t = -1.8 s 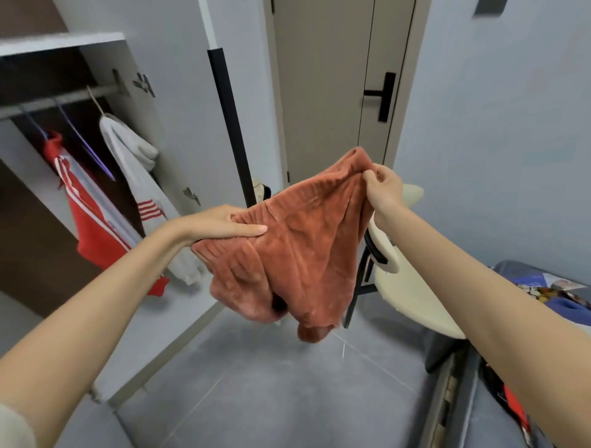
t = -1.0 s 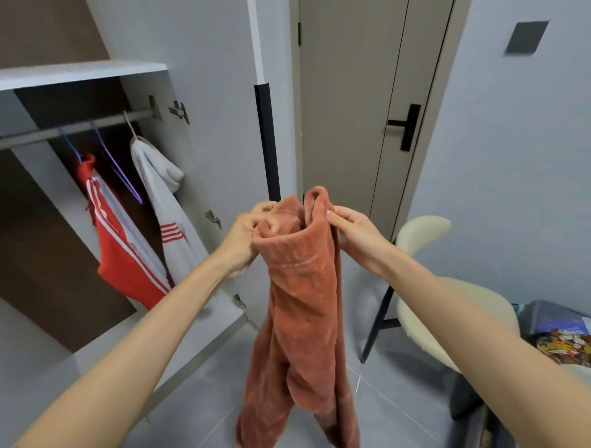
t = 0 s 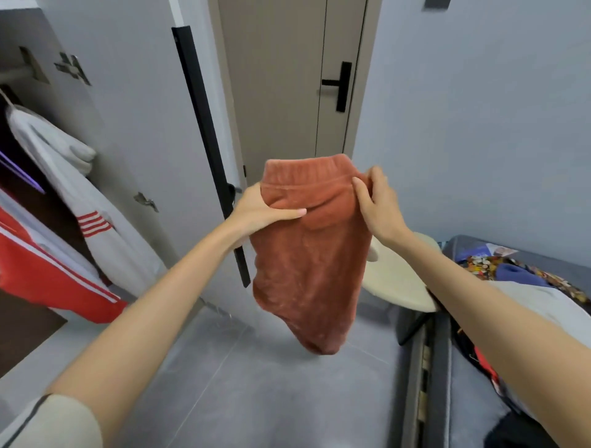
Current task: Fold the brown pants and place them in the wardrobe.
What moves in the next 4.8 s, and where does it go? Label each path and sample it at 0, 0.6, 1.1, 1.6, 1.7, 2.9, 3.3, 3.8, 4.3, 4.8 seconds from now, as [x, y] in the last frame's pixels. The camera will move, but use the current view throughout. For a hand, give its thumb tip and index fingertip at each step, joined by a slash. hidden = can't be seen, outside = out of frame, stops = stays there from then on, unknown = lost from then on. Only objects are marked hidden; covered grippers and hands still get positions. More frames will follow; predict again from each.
brown fleece pants: [311, 249] [362, 297] [427, 242] [439, 201] [436, 198] [410, 245] [413, 238] [409, 248] [404, 252] [408, 243]
left hand: [306, 210]/[293, 186] [368, 233]/[364, 214] [428, 191]/[426, 174] [441, 157]/[435, 157] [437, 155]/[432, 154] [406, 233]/[398, 236] [406, 225]/[402, 220] [408, 238]/[406, 226] [400, 233]/[401, 224] [396, 223]/[399, 220]
right hand: [356, 177]/[366, 191] [410, 234]/[414, 220] [470, 191]/[470, 188] [478, 169]/[479, 167] [474, 167]/[474, 164] [428, 243]/[426, 243] [430, 233]/[433, 228] [417, 242]/[421, 233] [418, 242]/[423, 231] [428, 234]/[429, 227]

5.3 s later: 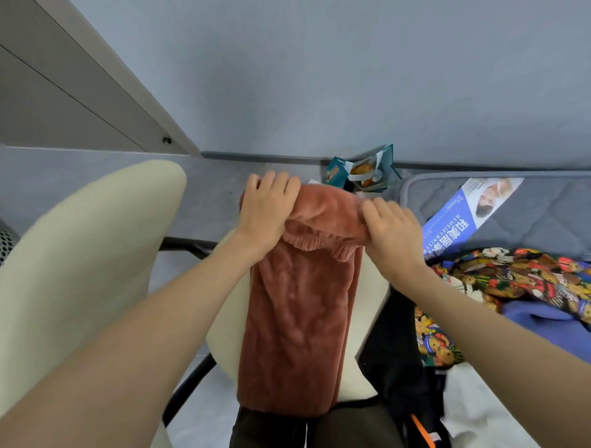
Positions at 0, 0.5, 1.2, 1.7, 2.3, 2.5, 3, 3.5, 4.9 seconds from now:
brown fleece pants: [300, 296] [297, 315] [298, 314] [297, 316] [306, 308] [308, 311] [314, 293] [311, 353] [308, 361]
left hand: [270, 204]/[286, 190] [265, 311]/[270, 291] [269, 262]/[285, 249] [278, 269]/[286, 235] [277, 236]/[292, 216] [277, 227]/[294, 203] [279, 289]/[288, 251] [288, 339]/[274, 324] [294, 335]/[264, 315]
right hand: [376, 230]/[371, 218] [334, 322]/[329, 308] [320, 285]/[317, 258] [329, 277]/[329, 242] [359, 251]/[355, 231] [373, 248]/[365, 228] [355, 309]/[348, 276] [324, 384]/[331, 363] [329, 353]/[361, 341]

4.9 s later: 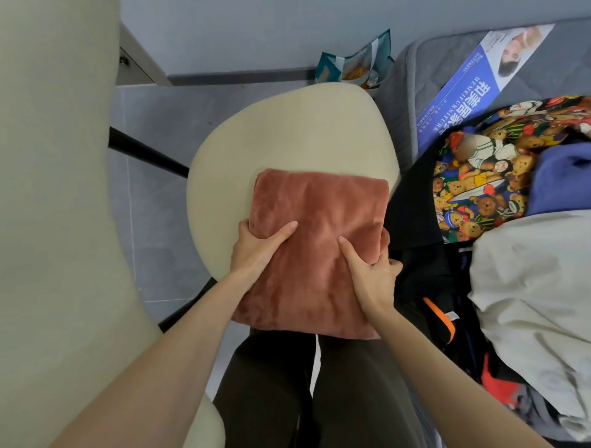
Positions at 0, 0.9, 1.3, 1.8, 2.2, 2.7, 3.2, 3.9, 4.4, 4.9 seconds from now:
brown fleece pants: [316, 254] [328, 242] [357, 305] hidden hidden hidden hidden hidden hidden hidden
left hand: [297, 222]/[261, 219] [299, 194]/[285, 189] [298, 286]/[256, 234] unknown
right hand: [340, 238]/[374, 229] [366, 225]/[429, 192] [440, 287]/[496, 197] unknown

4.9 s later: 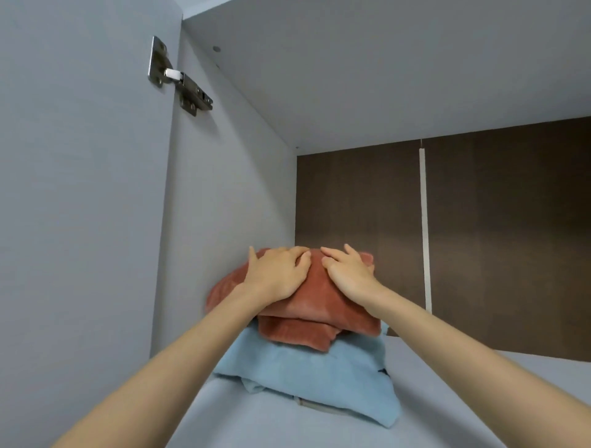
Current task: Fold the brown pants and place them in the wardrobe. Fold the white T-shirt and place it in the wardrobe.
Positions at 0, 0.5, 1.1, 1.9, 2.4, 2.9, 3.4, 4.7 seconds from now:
left hand: [308, 251]/[308, 249] [300, 268]/[303, 263] [338, 295]/[339, 266] outside unknown
right hand: [323, 255]/[318, 244] [323, 284]/[321, 269] [408, 308]/[392, 285] outside unknown

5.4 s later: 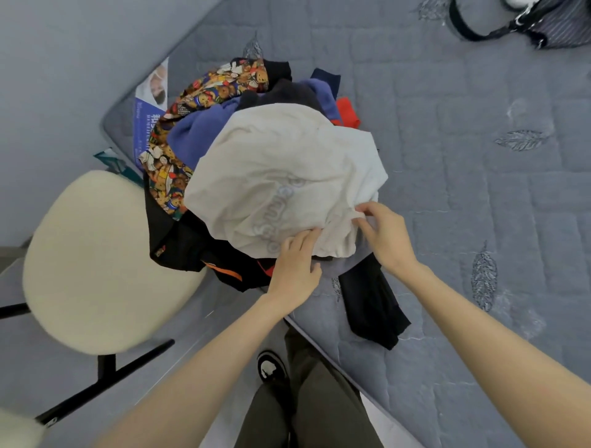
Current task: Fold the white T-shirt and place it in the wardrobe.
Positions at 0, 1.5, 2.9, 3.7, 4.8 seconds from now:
white T-shirt: [284, 180] outside outside outside outside
left hand: [317, 260]/[317, 223] outside outside outside outside
right hand: [357, 218]/[354, 215] outside outside unknown

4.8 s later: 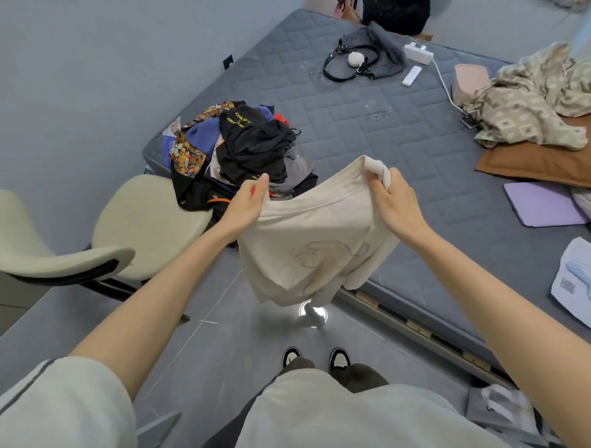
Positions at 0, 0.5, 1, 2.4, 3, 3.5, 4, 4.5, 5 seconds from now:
white T-shirt: [314, 240] [345, 236] [355, 241] [374, 300] [348, 330] [338, 322] [353, 313] [388, 268] [424, 194]
left hand: [266, 174]/[262, 196] [294, 242]/[282, 226] [311, 221]/[320, 214] [303, 275]/[288, 264] [291, 269]/[275, 267] [282, 254]/[291, 255] [290, 235]/[283, 235] [331, 176]/[334, 181] [382, 124]/[382, 135]
right hand: [374, 172]/[378, 192] [388, 158]/[386, 169] [427, 183]/[422, 206] [440, 298]/[460, 309] [491, 300]/[476, 307] [470, 303]/[463, 305] [500, 309]/[490, 306] [529, 251]/[513, 243] [518, 162]/[504, 162]

